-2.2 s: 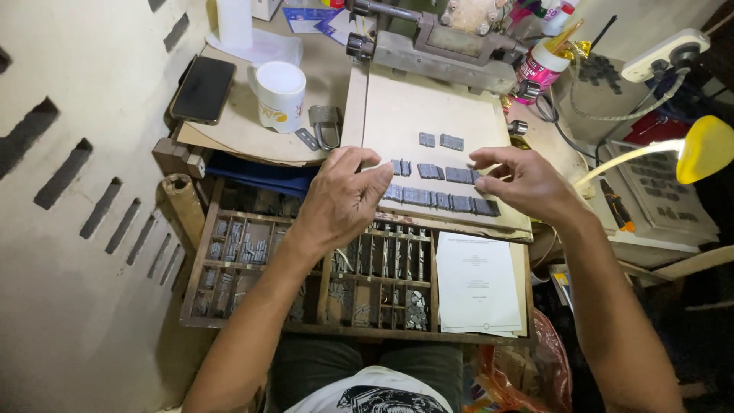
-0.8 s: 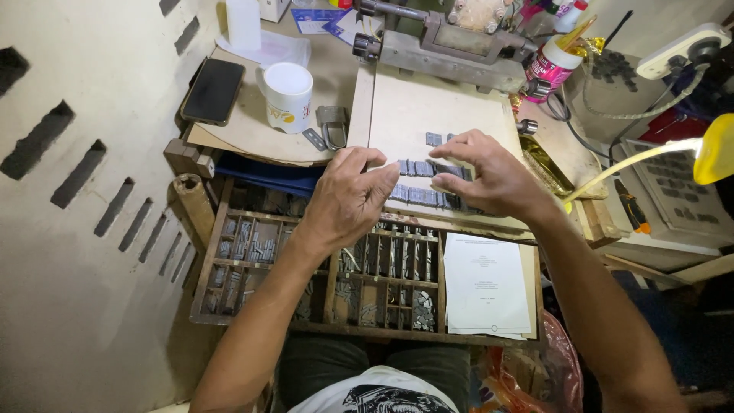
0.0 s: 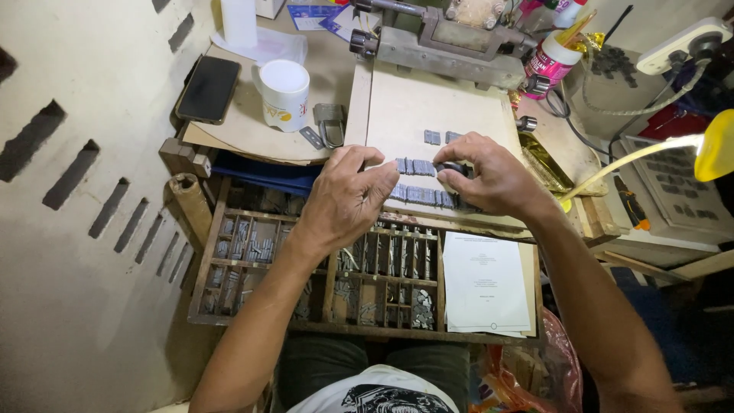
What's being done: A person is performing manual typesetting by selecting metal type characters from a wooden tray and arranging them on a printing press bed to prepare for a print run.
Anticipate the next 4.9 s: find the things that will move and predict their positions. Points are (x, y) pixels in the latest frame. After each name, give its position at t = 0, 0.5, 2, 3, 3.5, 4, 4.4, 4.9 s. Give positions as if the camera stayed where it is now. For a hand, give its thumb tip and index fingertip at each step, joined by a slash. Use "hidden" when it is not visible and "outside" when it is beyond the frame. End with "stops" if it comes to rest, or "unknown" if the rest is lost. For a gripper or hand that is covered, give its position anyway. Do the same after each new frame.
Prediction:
right hand: (443, 174)/(432, 164) (447, 177)/(434, 160) (466, 174)/(464, 155) (447, 168)/(445, 165) (438, 173)/(436, 172) (491, 160)/(485, 154) (482, 172)/(466, 152) (456, 181)/(448, 156)

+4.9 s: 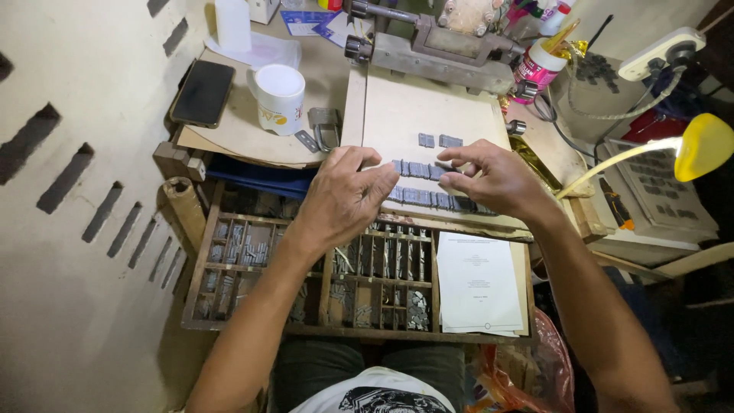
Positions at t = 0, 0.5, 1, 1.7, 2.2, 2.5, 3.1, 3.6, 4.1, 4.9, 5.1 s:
left hand: (394, 175)/(396, 175) (398, 162)/(384, 188) (398, 171)/(407, 156) (403, 170)/(412, 159) (382, 200)/(396, 169) (389, 203)/(405, 172) (387, 202)/(400, 183) (393, 202)/(401, 184) (388, 179)/(395, 148) outside/(366, 25) outside/(365, 25)
right hand: (450, 181)/(442, 157) (436, 172)/(424, 158) (462, 185)/(452, 144) (457, 179)/(446, 153) (516, 216)/(504, 178) (507, 212)/(498, 178) (491, 214)/(483, 192) (488, 218)/(479, 193) (510, 209)/(505, 179) (547, 47)/(545, 42) (537, 19)/(523, 32)

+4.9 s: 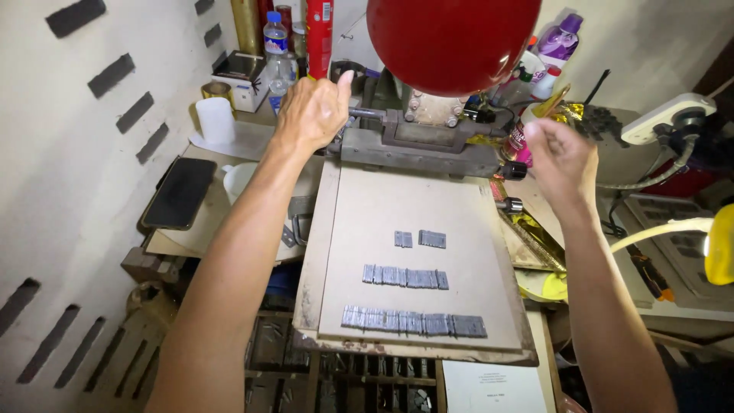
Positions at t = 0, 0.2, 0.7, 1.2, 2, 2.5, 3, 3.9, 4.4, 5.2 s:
metal press type holder with black knobs: (420, 155) (417, 152) (417, 151) (416, 155) (416, 154) (419, 155) (423, 165) (438, 140) stops
left hand: (347, 75)/(332, 120) (345, 76)/(331, 120) (355, 76)/(351, 102) (322, 98)/(328, 101) (327, 108)/(332, 98) (326, 96)/(331, 89) (320, 96)/(300, 147) (311, 104)/(317, 87) (316, 354)/(313, 327) (343, 354)/(338, 314)
right hand: (531, 127)/(528, 121) (514, 102)/(502, 113) (506, 106)/(488, 119) (518, 115)/(495, 127) (501, 130)/(502, 139) (508, 125)/(509, 150) (514, 117)/(522, 155) (589, 96)/(568, 98) (465, 355)/(459, 319) (444, 330)/(435, 305)

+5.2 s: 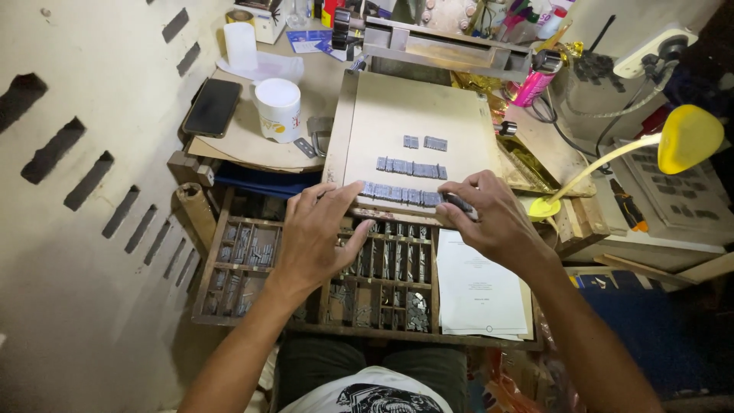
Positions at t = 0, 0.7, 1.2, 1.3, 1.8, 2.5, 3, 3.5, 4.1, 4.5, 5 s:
short row of grey metal type: (454, 202) (447, 201) (447, 202) (449, 202) (461, 200) (461, 203) (461, 204) (464, 214) (464, 221) stops
left hand: (363, 222)/(361, 186) (365, 223)/(360, 187) (365, 227)/(362, 189) (366, 228)/(363, 188) (434, 229)/(453, 208) (432, 240)/(451, 208) (435, 234)/(451, 206) (441, 231)/(449, 214) (447, 228)/(448, 221) (448, 228)/(450, 221) (435, 213)/(437, 217)
right hand: (445, 206)/(438, 191) (430, 209)/(423, 193) (431, 208)/(426, 197) (433, 211)/(430, 198) (459, 206)/(451, 183) (465, 212)/(456, 194) (461, 212)/(453, 195) (472, 228)/(464, 207) (475, 233)/(478, 221) (477, 236)/(471, 229) (482, 230)/(479, 220)

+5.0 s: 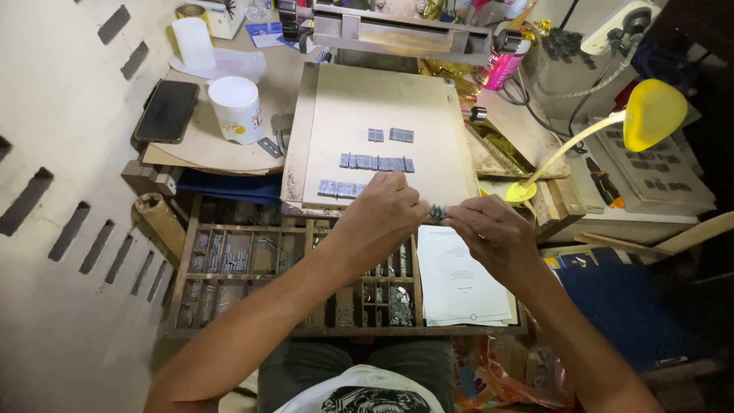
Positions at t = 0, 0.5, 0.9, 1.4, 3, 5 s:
short row of grey metal type: (436, 213) (437, 191) (427, 67) (421, 49) (432, 52) (432, 52)
left hand: (402, 208)/(405, 212) (410, 202)/(408, 199) (397, 62)/(401, 73) (402, 45)/(399, 46) (390, 65)/(374, 47) (211, 262)/(218, 259)
right hand: (450, 223)/(446, 213) (450, 203)/(446, 195) (439, 73)/(438, 69) (436, 51)/(429, 47) (528, 10)/(522, 7) (480, 280)/(492, 272)

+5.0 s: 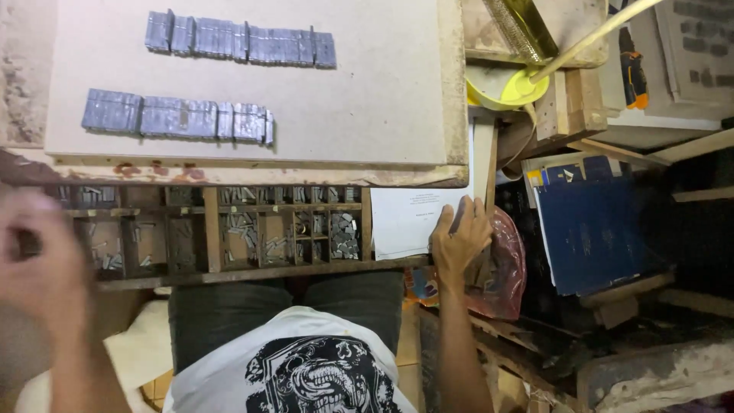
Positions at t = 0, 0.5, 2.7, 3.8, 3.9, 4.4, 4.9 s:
long row of grey metal type: (179, 117) (179, 117) (179, 117) (179, 117) (179, 117) (182, 125) (175, 132)
left hand: (37, 204)/(46, 199) (137, 237)/(139, 226) outside (60, 186)/(62, 153) (62, 186)/(66, 154) (71, 184)/(72, 150) (60, 192)/(59, 152)
right hand: (448, 209)/(465, 197) (453, 210)/(469, 198) (457, 214)/(470, 204) (261, 167)/(227, 81) (261, 159)/(230, 90) (204, 148)/(207, 107) (202, 150)/(208, 119)

